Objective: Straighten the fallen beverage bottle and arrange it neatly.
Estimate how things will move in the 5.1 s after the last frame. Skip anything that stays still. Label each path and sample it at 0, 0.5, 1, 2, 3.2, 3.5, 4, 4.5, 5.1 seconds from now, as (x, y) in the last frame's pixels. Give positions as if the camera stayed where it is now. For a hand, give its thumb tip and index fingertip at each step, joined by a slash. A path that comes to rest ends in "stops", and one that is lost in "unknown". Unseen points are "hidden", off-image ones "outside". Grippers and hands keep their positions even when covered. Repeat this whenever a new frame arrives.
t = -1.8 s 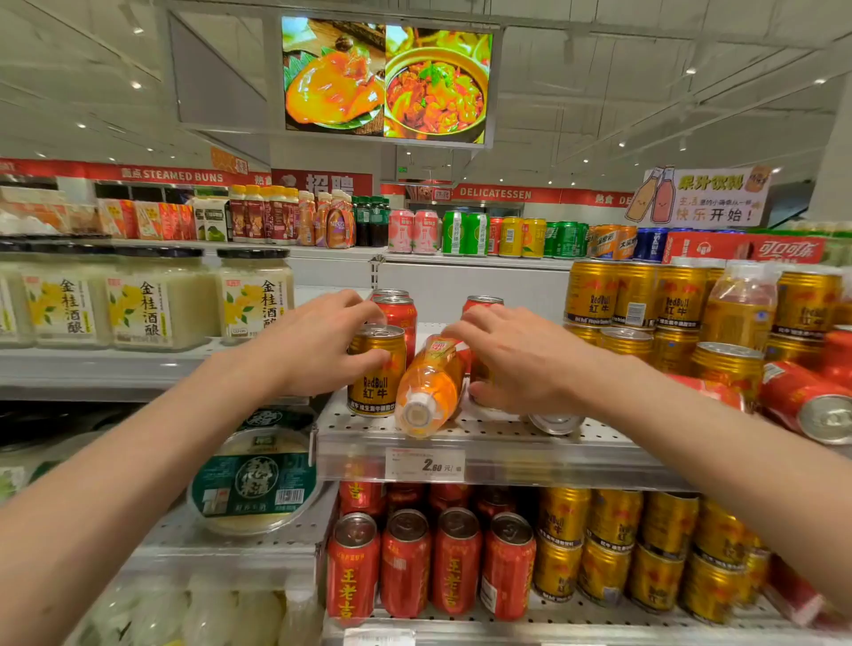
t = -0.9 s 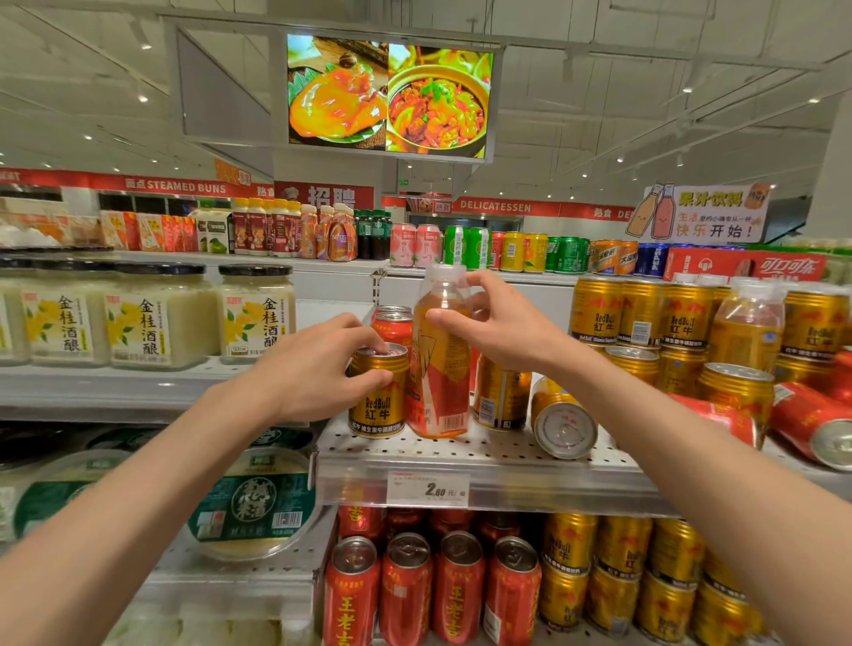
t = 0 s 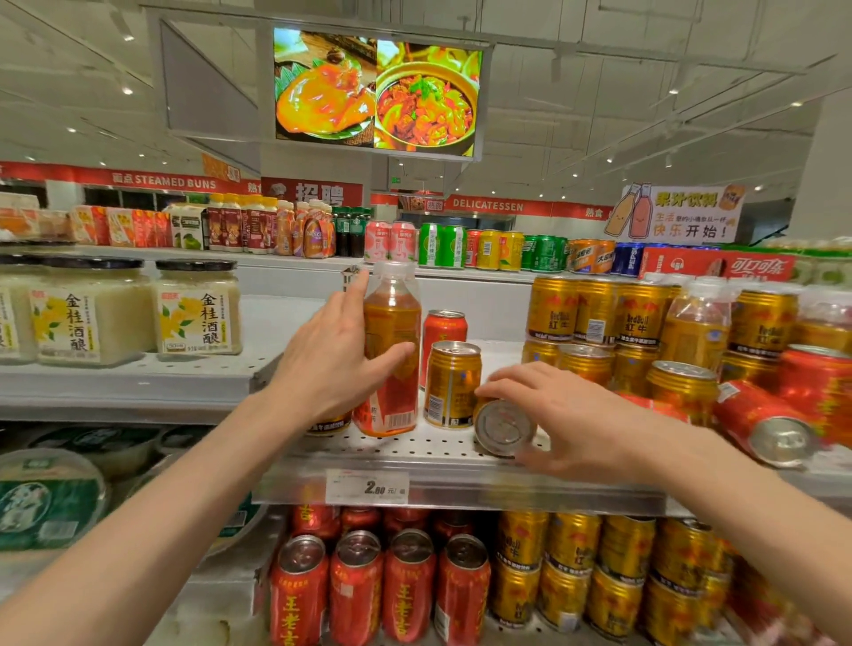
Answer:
gold Red Bull can: (506, 422) (512, 389) (492, 403) (499, 397) stops
red Wanglaoji can: (655, 408) (655, 408) (655, 408) (655, 408) (655, 408) (633, 425) (600, 395) (581, 392) (581, 392)
left hand: (416, 341)/(368, 259) (415, 350)/(368, 268) (414, 352)/(362, 270) (426, 560)/(423, 524) (575, 402)/(556, 368) (528, 399)/(514, 365) (527, 396)/(517, 362) (578, 381)/(552, 346) (656, 374)/(629, 370)
right hand: (501, 455)/(467, 381) (495, 391)/(494, 334) (486, 374)/(487, 355) (604, 574)/(598, 554) (731, 464)/(705, 410) (675, 477)/(644, 409) (628, 369)/(600, 339) (690, 373)/(663, 328) (777, 463)/(746, 391)

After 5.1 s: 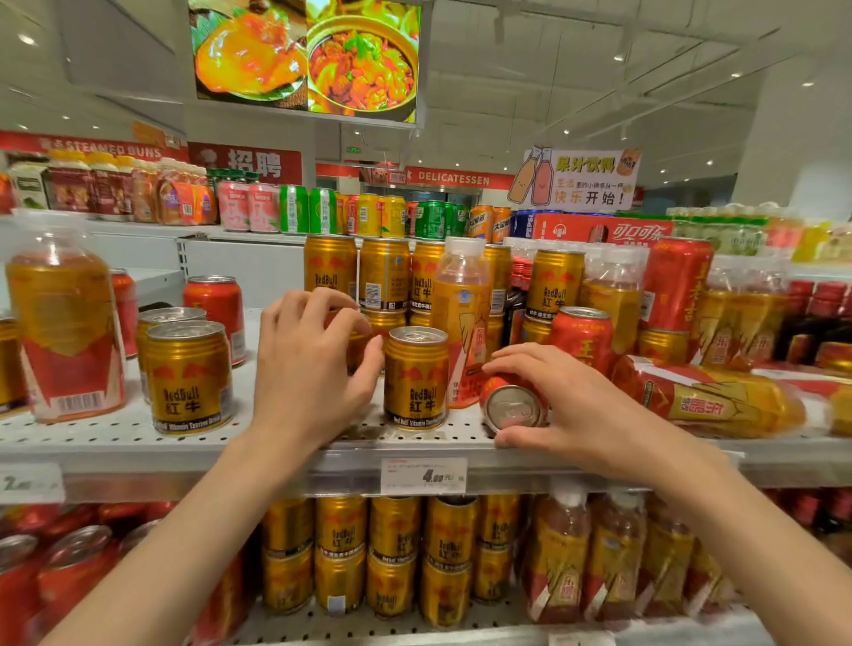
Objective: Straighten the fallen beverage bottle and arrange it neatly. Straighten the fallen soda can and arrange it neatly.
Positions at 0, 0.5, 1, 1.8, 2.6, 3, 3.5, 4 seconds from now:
red Wanglaoji can: (514, 401) (505, 364) (487, 373) stops
amber energy drink bottle with red label: (719, 401) (719, 401) (719, 401) (719, 401) (719, 401) (719, 401) (692, 399) (731, 358)
left hand: (378, 340)/(361, 337) (375, 342)/(358, 345) (379, 341)/(362, 341) (361, 506)/(346, 446) (644, 571)/(620, 533) (712, 480)/(706, 443) (617, 359)/(608, 316) (613, 361)/(612, 314)
right hand: (491, 434)/(478, 356) (486, 327)/(495, 312) (466, 352)/(499, 292) (501, 541)/(505, 503) (754, 563)/(741, 540) outside/(839, 447) (775, 432)/(740, 367) (793, 363)/(794, 287)

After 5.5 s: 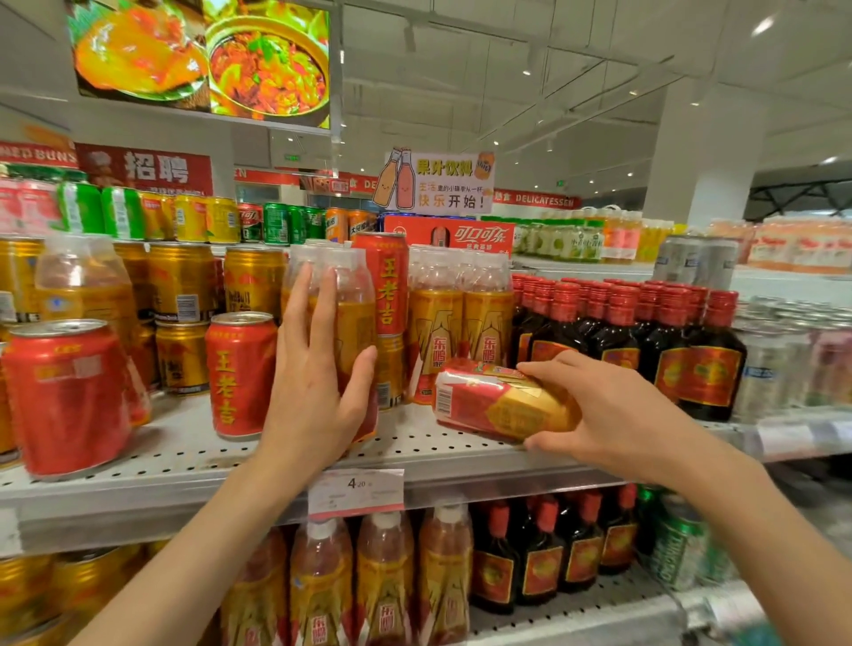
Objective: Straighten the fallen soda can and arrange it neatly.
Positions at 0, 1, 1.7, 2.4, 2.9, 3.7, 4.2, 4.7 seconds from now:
amber energy drink bottle with red label: (522, 405) (448, 345) (497, 345) stops
red Wanglaoji can: (382, 284) (382, 284) (382, 284) (382, 284) (385, 283) (438, 352) (420, 522) outside
left hand: (370, 345)/(323, 267) (369, 349)/(322, 265) (371, 352)/(322, 262) (362, 352)/(320, 265) (355, 334)/(315, 237) (354, 342)/(313, 249) (267, 509)/(256, 456) outside
right hand: (516, 441)/(509, 356) (431, 314)/(482, 242) (483, 340)/(530, 253) (475, 323)/(499, 263) (373, 278)/(386, 231) (417, 320)/(450, 278) (399, 501)/(421, 440) outside/(276, 605)

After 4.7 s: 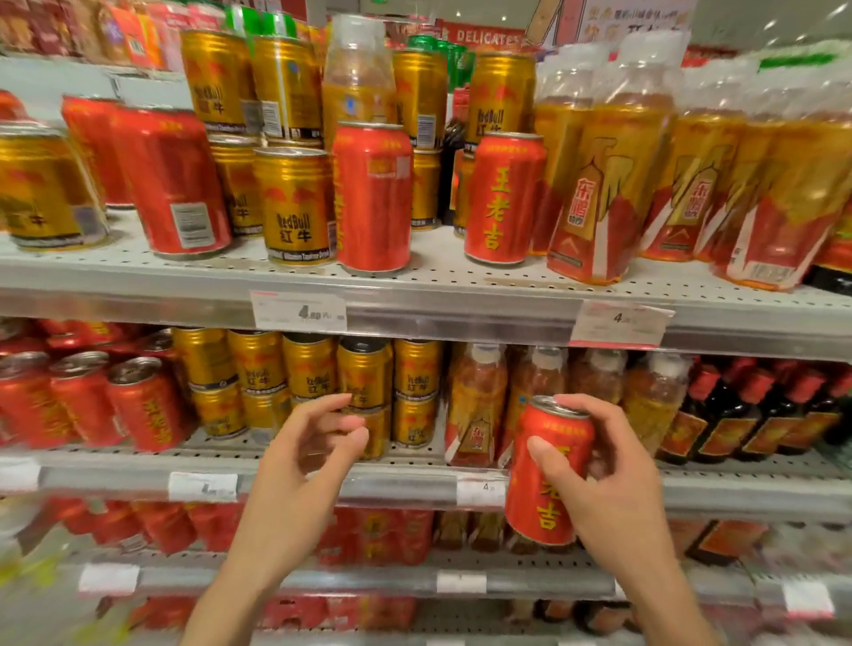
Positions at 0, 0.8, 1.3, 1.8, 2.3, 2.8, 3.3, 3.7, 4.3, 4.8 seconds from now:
red Wanglaoji can: (549, 470) (279, 481) (148, 452) outside outside outside outside outside outside outside
left hand: (364, 434)/(358, 400) (135, 433)/(141, 404) (14, 416)/(20, 388) outside outside outside outside outside outside outside
right hand: (533, 446)/(558, 405) (257, 466)/(285, 421) (117, 440)/(140, 394) outside outside outside outside outside outside outside

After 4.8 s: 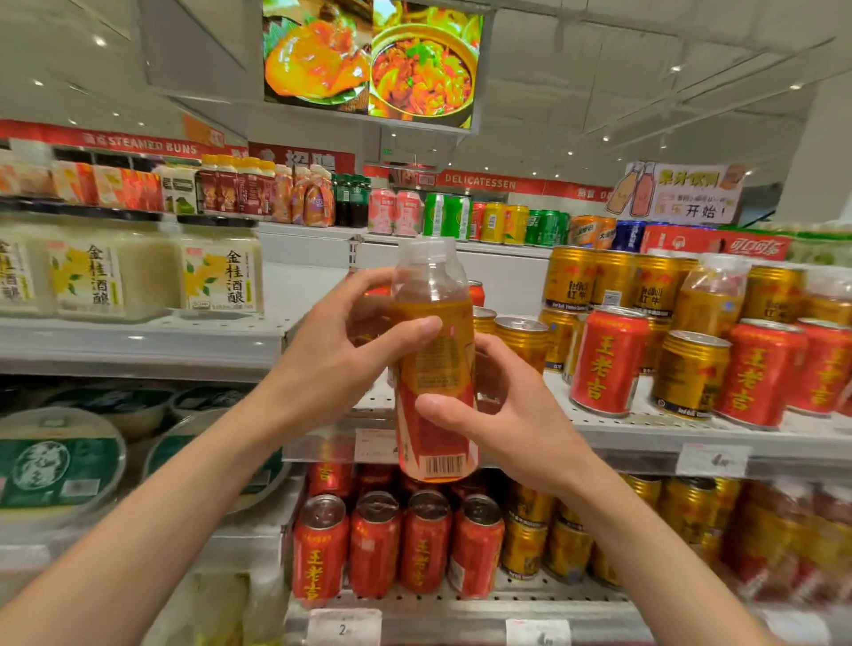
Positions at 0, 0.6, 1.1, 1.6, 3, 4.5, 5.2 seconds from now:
amber energy drink bottle with red label: (434, 362) (608, 534) (798, 602) outside outside outside outside
left hand: (430, 323)/(420, 274) (486, 507)/(470, 474) (682, 599)/(647, 563) (746, 536)/(723, 510) outside outside outside
right hand: (421, 399)/(439, 336) (601, 588)/(604, 518) outside/(801, 575) outside outside outside outside

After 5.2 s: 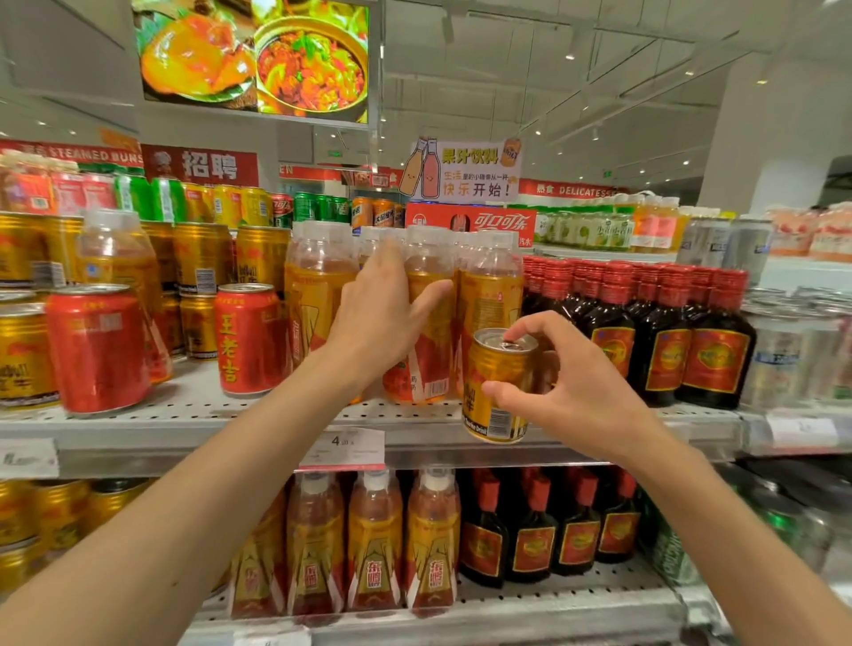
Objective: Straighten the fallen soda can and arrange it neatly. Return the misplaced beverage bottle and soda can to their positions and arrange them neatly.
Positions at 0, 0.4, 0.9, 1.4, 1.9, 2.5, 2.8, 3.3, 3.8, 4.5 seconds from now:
red Wanglaoji can: (98, 348) (98, 348) (98, 348) (98, 348) (98, 348) (98, 348) (98, 348) (98, 348) (35, 351) outside
gold Red Bull can: (499, 385) (500, 382) (504, 394) (381, 515) (134, 573) (39, 531) outside (46, 374) (48, 366) (103, 341)
left hand: (449, 277)/(413, 261) (450, 324)/(403, 256) (419, 359)/(403, 314) (260, 516)/(257, 479) (47, 567)/(73, 529) outside outside (83, 319)/(91, 263) (8, 329)/(18, 279) outside
right hand: (484, 387)/(504, 337) (486, 380)/(503, 334) (487, 392)/(508, 342) (390, 525)/(413, 459) (171, 590)/(224, 524) (97, 554)/(143, 482) (21, 459)/(95, 384) (87, 376)/(147, 324) (86, 369)/(149, 318) (139, 344)/(163, 295)

